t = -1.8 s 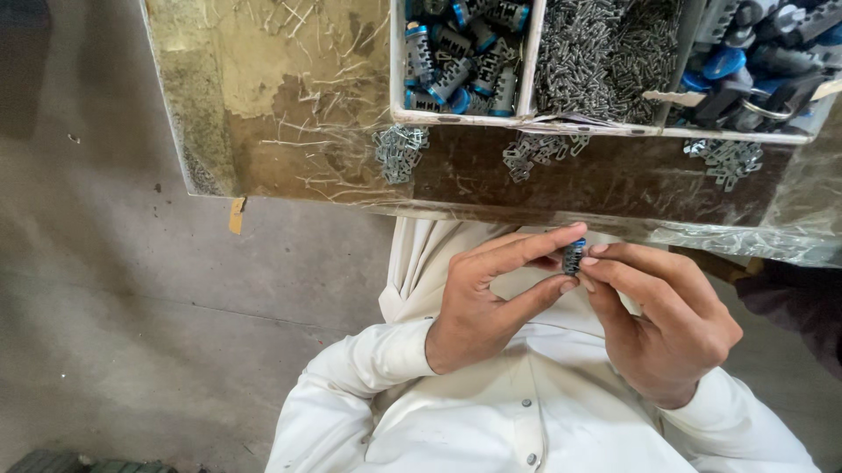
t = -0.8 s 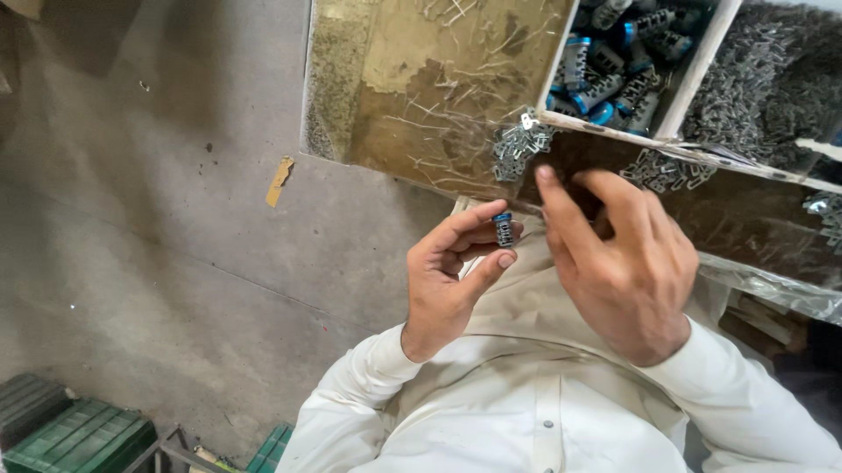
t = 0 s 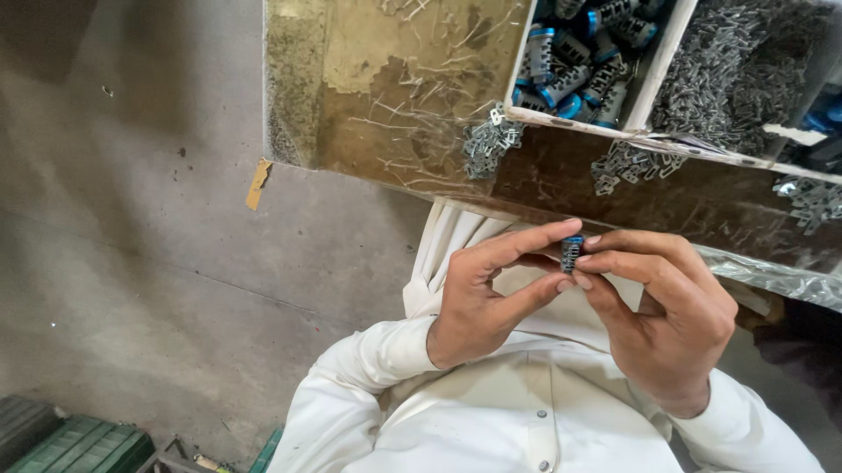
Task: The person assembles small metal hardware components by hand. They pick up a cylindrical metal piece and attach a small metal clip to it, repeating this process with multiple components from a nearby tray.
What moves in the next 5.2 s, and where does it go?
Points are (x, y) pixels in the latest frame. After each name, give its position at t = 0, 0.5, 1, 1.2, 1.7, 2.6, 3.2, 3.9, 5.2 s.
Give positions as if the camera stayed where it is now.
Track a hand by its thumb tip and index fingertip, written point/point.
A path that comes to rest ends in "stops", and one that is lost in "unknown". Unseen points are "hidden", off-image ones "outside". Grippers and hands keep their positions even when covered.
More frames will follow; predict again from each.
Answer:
grey lock cylinder with blue cap: (571, 254) (596, 265) (586, 278) (592, 279) (609, 288) hidden hidden hidden hidden
black-headed keys on a ring: (818, 147) (818, 147) (821, 167) (740, 316) (647, 306) hidden hidden hidden hidden
grey lock cylinder with blue cap: hidden hidden hidden hidden hidden hidden (603, 196) outside (774, 11)
left hand: (565, 285)/(572, 222) (578, 290)/(591, 249) (580, 295)/(588, 262) (582, 298)/(592, 267) (604, 304)/(613, 269) (567, 266)/(578, 232) (613, 237)/(621, 157) (740, 24)/outside (731, 65)/outside
right hand: (582, 269)/(596, 256) (603, 273)/(620, 245) (791, 176)/(841, 151) (772, 265)/(781, 249) (648, 282)/(659, 268) (622, 37)/outside (655, 198)/(692, 135) (742, 85)/(779, 47) (742, 106)/(776, 70)

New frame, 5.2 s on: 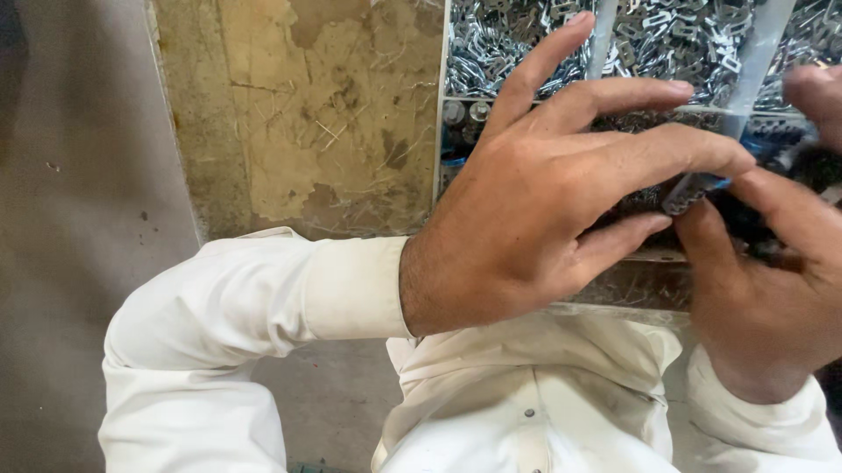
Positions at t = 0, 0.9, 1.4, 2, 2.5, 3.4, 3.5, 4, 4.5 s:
grey lock cylinder with blue cap: (692, 192) (689, 198) (693, 192) (692, 189) (683, 196) (689, 210) (689, 213) (687, 218) (682, 185)
left hand: (657, 226)/(735, 154) (657, 221)/(741, 161) (661, 233)/(733, 155) (666, 227)/(734, 151) (658, 227)/(724, 161) (664, 242)/(722, 168) (668, 246)/(721, 170) (672, 257)/(715, 173) (662, 220)/(723, 142)
right hand: (684, 207)/(712, 183) (687, 206)/(717, 207) (703, 215)/(717, 207) (697, 212)/(709, 201) (713, 224)/(729, 218) (744, 200)/(743, 206) (738, 189)/(749, 198) (732, 209)/(740, 212) (693, 230)/(717, 220)

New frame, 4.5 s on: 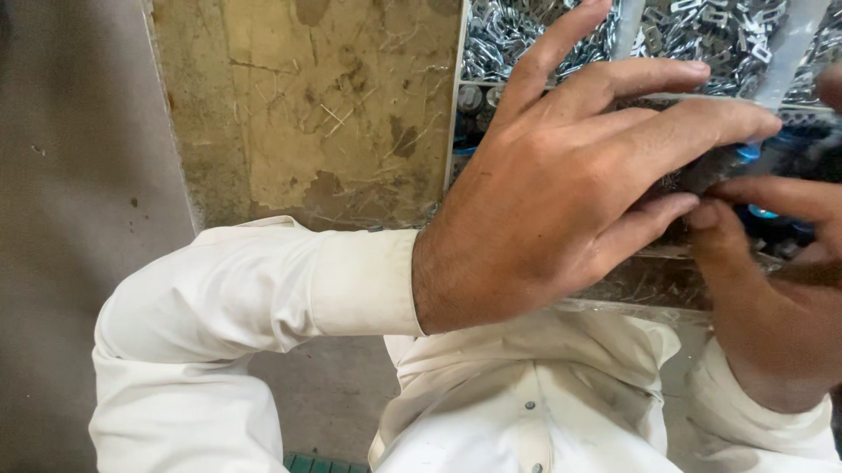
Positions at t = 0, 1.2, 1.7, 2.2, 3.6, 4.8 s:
grey lock cylinder with blue cap: (714, 168) (721, 183) (717, 169) (718, 183) (713, 206) (612, 425)
left hand: (688, 206)/(765, 121) (691, 223)/(769, 137) (694, 208)/(779, 122) (697, 226)/(763, 133) (681, 243)/(777, 179) (607, 454)/(621, 400)
right hand: (706, 219)/(732, 208) (726, 214)/(736, 206) (725, 222)/(733, 208) (752, 215)/(747, 209) (809, 274)/(802, 224) outside

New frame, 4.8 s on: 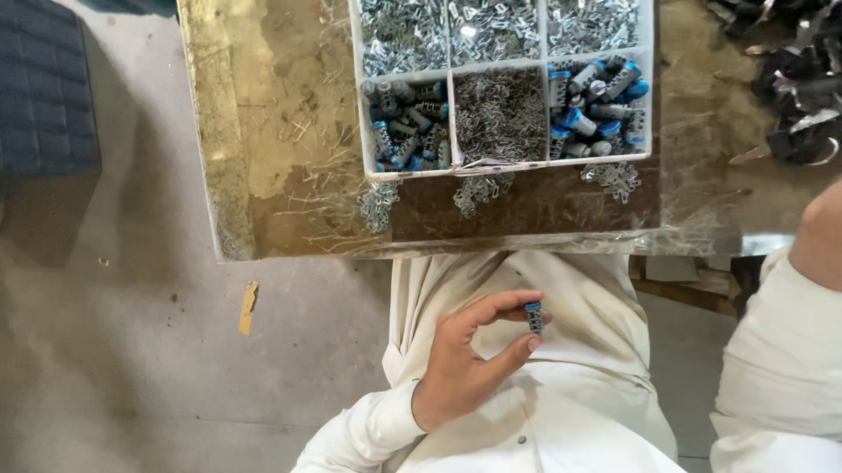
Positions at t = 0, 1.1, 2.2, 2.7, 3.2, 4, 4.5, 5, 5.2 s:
grey lock cylinder with blue cap: (534, 317) (516, 269) (524, 265) (508, 265) (513, 266) (514, 268) (513, 267) (499, 264) (489, 259)
left hand: (536, 342)/(537, 295) (520, 296)/(513, 250) (525, 288)/(520, 245) (511, 288)/(505, 246) (516, 290)/(511, 247) (517, 292)/(512, 247) (515, 293)/(513, 245) (502, 290)/(495, 241) (496, 284)/(486, 238)
right hand: (783, 108)/(792, 104) (582, 223)/(584, 201) (597, 233)/(599, 222) (537, 273)/(531, 255) (543, 278)/(544, 266) (541, 272)/(547, 259) (531, 269)/(529, 253) (521, 259)/(508, 238) (522, 218)/(509, 196)

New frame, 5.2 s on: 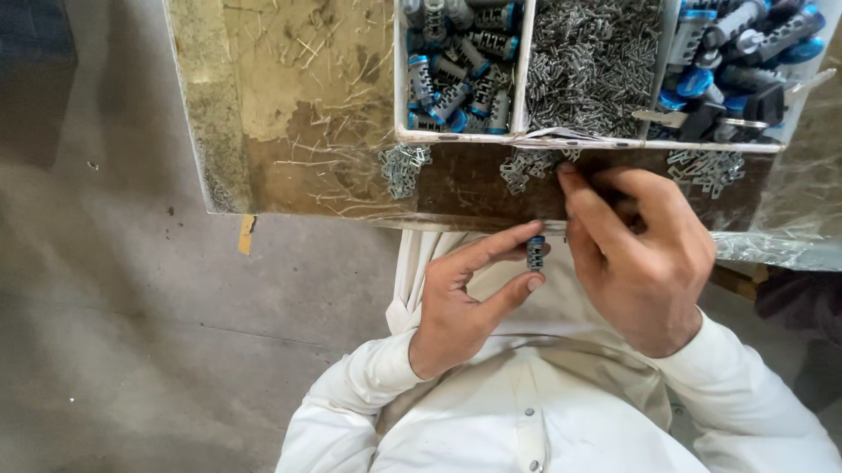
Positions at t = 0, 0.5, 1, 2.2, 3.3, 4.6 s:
grey lock cylinder with blue cap: (535, 254) (543, 258) (555, 261) (569, 261) (564, 262) (550, 260)
left hand: (539, 286)/(534, 227) (546, 287)/(541, 229) (555, 291)/(558, 232) (570, 292)/(571, 236) (559, 294)/(566, 236) (550, 289)/(550, 233)
right hand: (587, 209)/(578, 183) (579, 250)/(586, 232) (577, 266)/(590, 252) (662, 231)/(676, 211) (585, 269)/(589, 254) (570, 268)/(583, 254)

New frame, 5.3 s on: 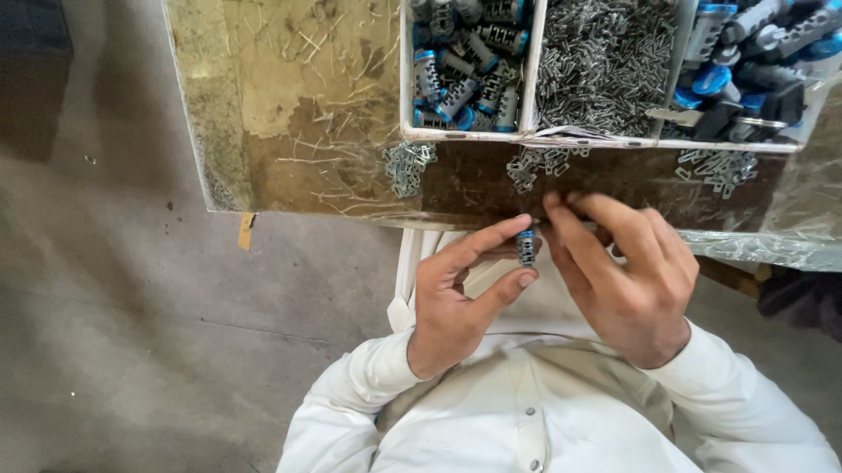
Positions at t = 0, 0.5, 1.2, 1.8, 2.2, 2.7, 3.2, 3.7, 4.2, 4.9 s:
grey lock cylinder with blue cap: (526, 247) (555, 255) (561, 259) (565, 261) (563, 261) (571, 260) (556, 270) (541, 274) (540, 271) hidden
black-headed keys on a ring: (747, 117) (747, 117) (747, 117) (747, 117) (747, 117) (747, 117) (752, 105) (650, 268) (626, 266) hidden
left hand: (532, 281)/(524, 220) (555, 287)/(553, 229) (562, 292)/(561, 235) (564, 294)/(563, 237) (559, 290)/(563, 230) (558, 287)/(566, 237) (551, 295)/(555, 256) (534, 296)/(537, 261) (534, 289)/(540, 261) (457, 102)/(454, 59)
right hand: (563, 234)/(563, 208) (589, 269)/(600, 247) (656, 228)/(667, 206) (592, 271)/(604, 253) (579, 275)/(585, 259) (594, 265)/(599, 236) (697, 198)/(721, 156) (685, 260)/(668, 245) (597, 262)/(601, 236) (618, 224)/(623, 179)

